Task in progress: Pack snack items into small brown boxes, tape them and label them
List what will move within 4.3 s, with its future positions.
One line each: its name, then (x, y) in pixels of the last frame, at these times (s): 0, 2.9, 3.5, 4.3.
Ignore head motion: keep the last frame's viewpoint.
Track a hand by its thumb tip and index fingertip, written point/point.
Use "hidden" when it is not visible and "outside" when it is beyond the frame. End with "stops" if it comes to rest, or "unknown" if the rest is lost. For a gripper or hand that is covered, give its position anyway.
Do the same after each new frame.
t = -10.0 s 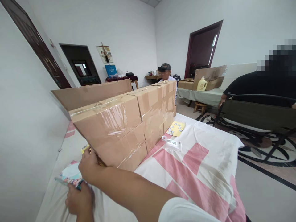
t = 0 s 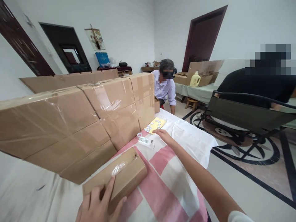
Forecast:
small brown cardboard box: hidden (119, 173) (117, 176) (117, 189)
right hand: (153, 132)/(150, 134) (152, 139)/(155, 141) (153, 142)/(157, 139) outside

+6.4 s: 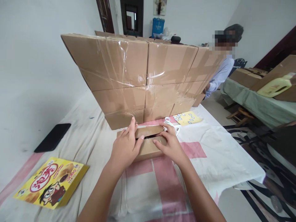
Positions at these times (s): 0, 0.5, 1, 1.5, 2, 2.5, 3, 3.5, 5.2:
strip of clear tape: hidden hidden (153, 152) (150, 137) (149, 137) (144, 136) (143, 137) (143, 136) (158, 133)
left hand: (142, 134)/(135, 117) (142, 130)/(134, 112) (144, 157)/(147, 139) (144, 138)/(145, 123) (143, 138)/(144, 124) (139, 136)/(141, 122) (138, 137)/(143, 125) (138, 138)/(145, 126) (139, 148)/(149, 143)
right hand: (154, 140)/(156, 138) (158, 142)/(158, 138) (164, 152)/(166, 143) (158, 134)/(159, 129) (158, 135)/(160, 127) (155, 139)/(147, 126) (155, 139)/(147, 128) (154, 138)/(146, 119) (202, 122)/(199, 121)

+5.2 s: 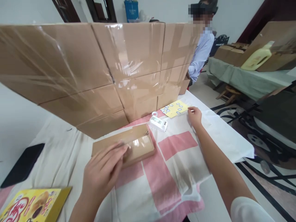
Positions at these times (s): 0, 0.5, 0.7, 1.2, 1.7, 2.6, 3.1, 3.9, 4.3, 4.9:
small blue-edged white label: hidden hidden hidden hidden hidden (151, 131) (169, 110) (153, 138) (150, 141) (150, 141)
right hand: (189, 110)/(187, 109) (174, 107)/(168, 104) (174, 108)/(168, 108) (173, 106)/(170, 107) (169, 104)/(168, 105) (158, 135)/(154, 130) (170, 114)/(169, 111) (155, 139)/(155, 140) (150, 142)/(156, 137) (152, 149)/(140, 130)

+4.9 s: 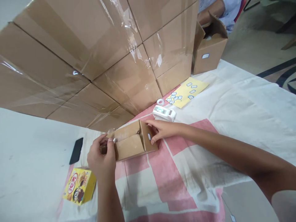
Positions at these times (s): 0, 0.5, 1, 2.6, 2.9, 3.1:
small brown cardboard box: (131, 141) (128, 142) (128, 144) (123, 144) (166, 163) outside
left hand: (110, 139)/(107, 134) (113, 147)/(109, 141) (119, 140)/(113, 127) (133, 156)/(127, 144) unknown
right hand: (151, 145)/(138, 125) (142, 136)/(131, 119) (141, 138)/(130, 129) (145, 160)/(132, 140) (198, 202)/(185, 169) outside

